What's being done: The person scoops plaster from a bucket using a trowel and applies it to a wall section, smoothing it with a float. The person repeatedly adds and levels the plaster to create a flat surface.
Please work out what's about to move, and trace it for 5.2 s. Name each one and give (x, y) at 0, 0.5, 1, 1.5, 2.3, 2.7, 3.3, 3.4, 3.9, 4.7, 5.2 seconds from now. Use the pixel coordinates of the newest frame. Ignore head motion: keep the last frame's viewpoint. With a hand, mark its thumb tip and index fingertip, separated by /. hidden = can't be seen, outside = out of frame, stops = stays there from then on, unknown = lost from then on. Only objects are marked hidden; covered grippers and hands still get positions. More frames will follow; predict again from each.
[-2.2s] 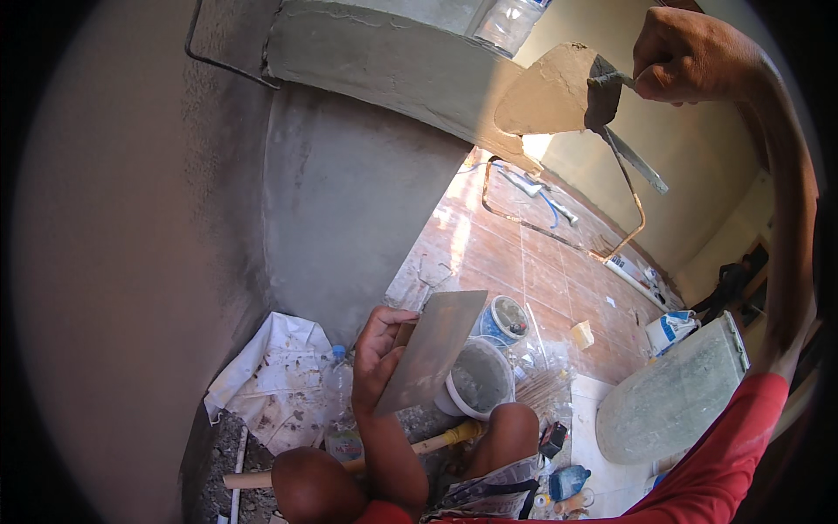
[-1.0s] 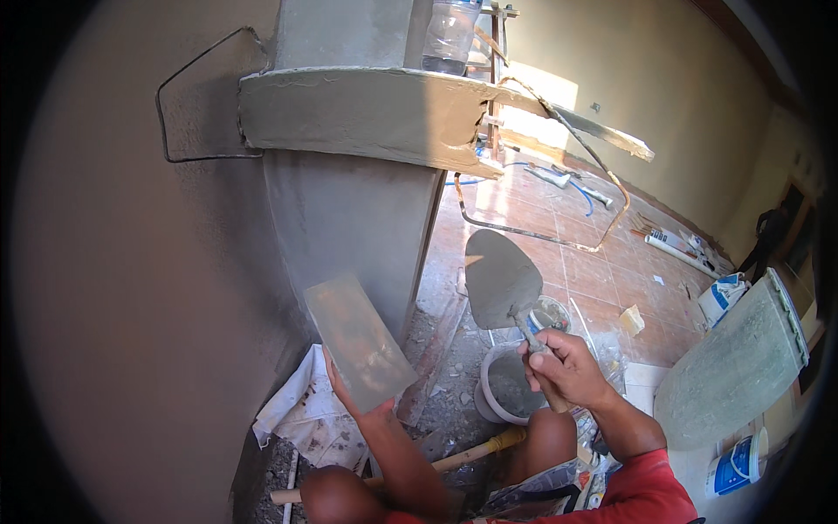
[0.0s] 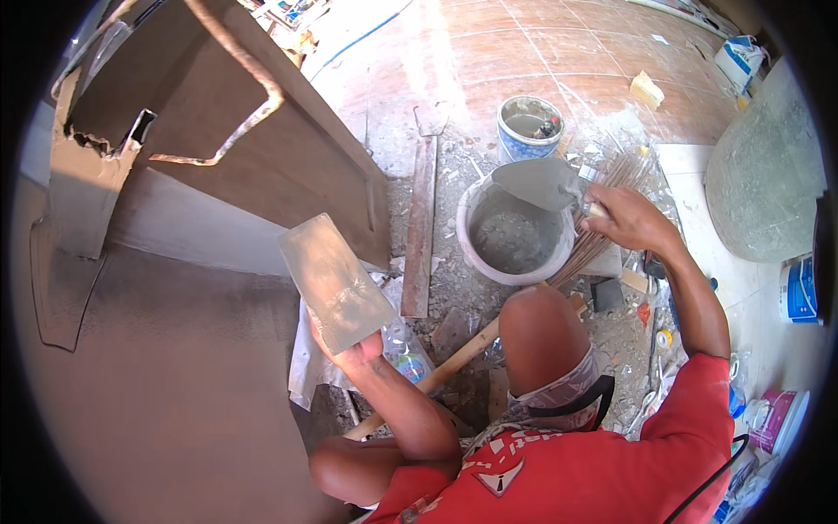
pointed metal trowel with wooden handle: (543, 186) (512, 228) (500, 230) (494, 235) (486, 251) (232, 260) (162, 196) (166, 179) (169, 172) (156, 173) (119, 185)
rectangular plastering float: (337, 283) (422, 264) (453, 261) (449, 259) (430, 264) (399, 303) (355, 360) (363, 364) stops
left hand: (311, 301)/(316, 268) (404, 268)/(414, 251) (436, 263)/(446, 248) (434, 260)/(446, 247) (421, 266)/(429, 249) (417, 260)/(430, 244) (347, 350)/(349, 344) (352, 358)/(357, 352) (350, 361)/(355, 353) (351, 358)/(355, 350) (353, 348)/(355, 339)
right hand: (596, 223)/(592, 206) (552, 226)/(551, 226) (536, 223)/(536, 223) (532, 228)/(530, 228) (536, 293)/(508, 260) (299, 356)/(298, 345) (195, 291)/(207, 277) (190, 278)/(203, 266) (176, 271)/(196, 259) (167, 271)/(182, 264) (128, 277)/(148, 269)

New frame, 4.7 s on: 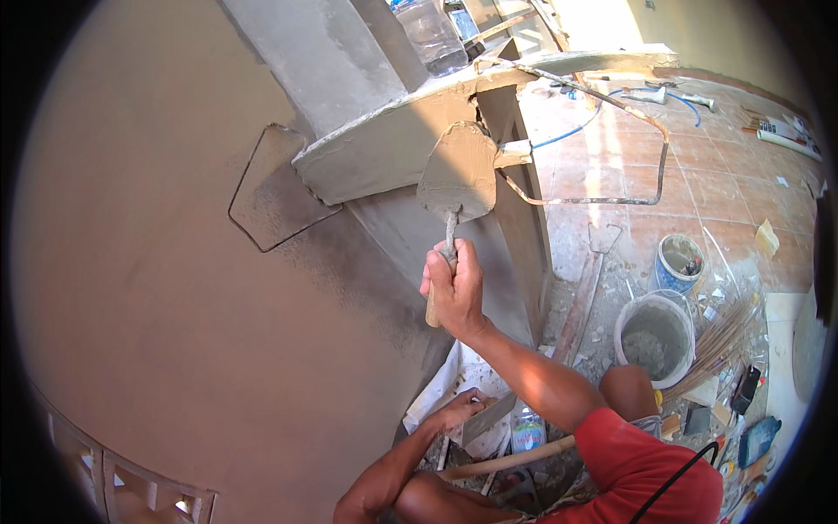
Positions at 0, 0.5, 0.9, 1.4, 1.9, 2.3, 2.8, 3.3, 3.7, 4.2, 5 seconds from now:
pointed metal trowel with wooden handle: (458, 181) (412, 167) (438, 216) (430, 151) (408, 232) (445, 296) (495, 308) (521, 351) (590, 300) (655, 318) (659, 327)
rectangular plastering float: (488, 418) (486, 420) (491, 419) (494, 415) (495, 412) (490, 389) (473, 355) (454, 352) (439, 341) (408, 283) (323, 197)
left hand: (486, 409)/(489, 405) (492, 401)/(493, 396) (490, 408)/(491, 401) (491, 406)/(492, 403) (493, 402)/(494, 397) (479, 380)/(488, 379) (457, 343)/(479, 339) (436, 346)/(452, 340) (421, 346)/(437, 329) (385, 319)/(404, 287) (315, 208)/(295, 197)
right hand: (429, 255)/(439, 259) (379, 239)/(397, 245) (423, 287)/(432, 283) (402, 227)/(417, 234) (404, 289)/(422, 284) (491, 326)/(490, 338) (534, 329)/(537, 342) (567, 357)/(585, 358) (635, 329)/(641, 322) (680, 346)/(687, 346) (681, 357)/(686, 354)

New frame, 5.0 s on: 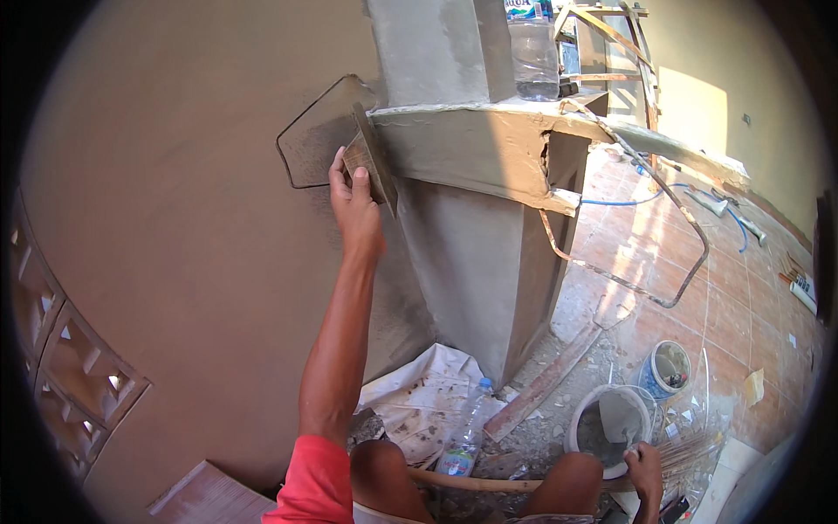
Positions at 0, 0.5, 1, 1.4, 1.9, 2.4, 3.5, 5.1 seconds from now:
pointed metal trowel with wooden handle: (621, 421) (620, 420) (621, 418) (614, 419) (616, 418) (615, 417) (610, 421) (617, 399)
rectangular plastering float: (373, 161) (421, 168) (427, 182) (357, 172) (372, 164) (433, 166) (378, 130) (419, 218)
left hand: (362, 169)/(347, 149) (412, 179)/(393, 151) (408, 195)/(410, 164) (344, 181)/(336, 163) (353, 168)/(339, 150) (418, 176)/(396, 147) (362, 130)/(387, 125) (387, 251)/(420, 226)
right hand: (627, 458)/(633, 458) (629, 456)/(635, 460) (630, 457)/(635, 460) (625, 457)/(628, 456) (626, 455)/(628, 451) (626, 453)/(628, 456) (622, 458)/(624, 459) (608, 441)/(625, 420)

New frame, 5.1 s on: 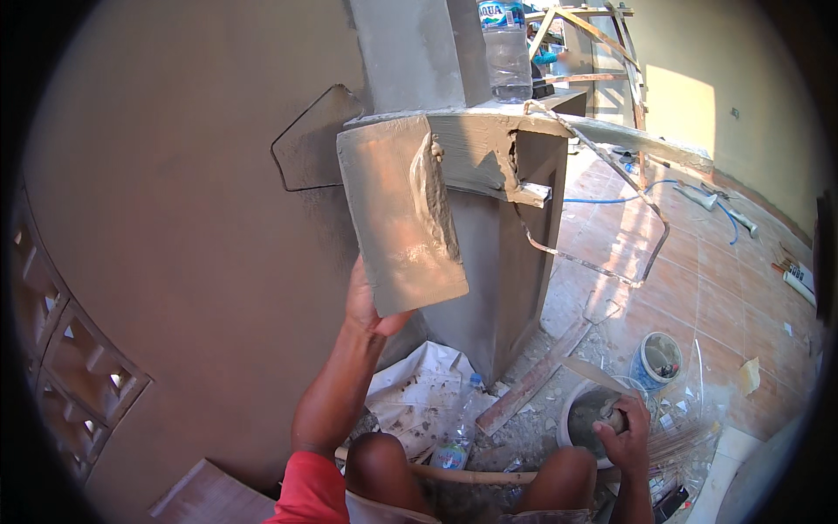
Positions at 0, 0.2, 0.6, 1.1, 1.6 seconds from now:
pointed metal trowel with wooden handle: (602, 385) (559, 369) (506, 360) (490, 340) (558, 252)
rectangular plastering float: (401, 215) (404, 235) (404, 267) (405, 326) (367, 346)
left hand: (372, 245)/(402, 222) (373, 266)/(403, 242) (375, 294)/(409, 268) (375, 324)/(398, 290) (335, 333)/(364, 307)
right hand: (596, 427)/(612, 406) (564, 396)/(581, 381) (530, 362)/(546, 345) (513, 326)/(531, 310) (497, 316)/(516, 293)

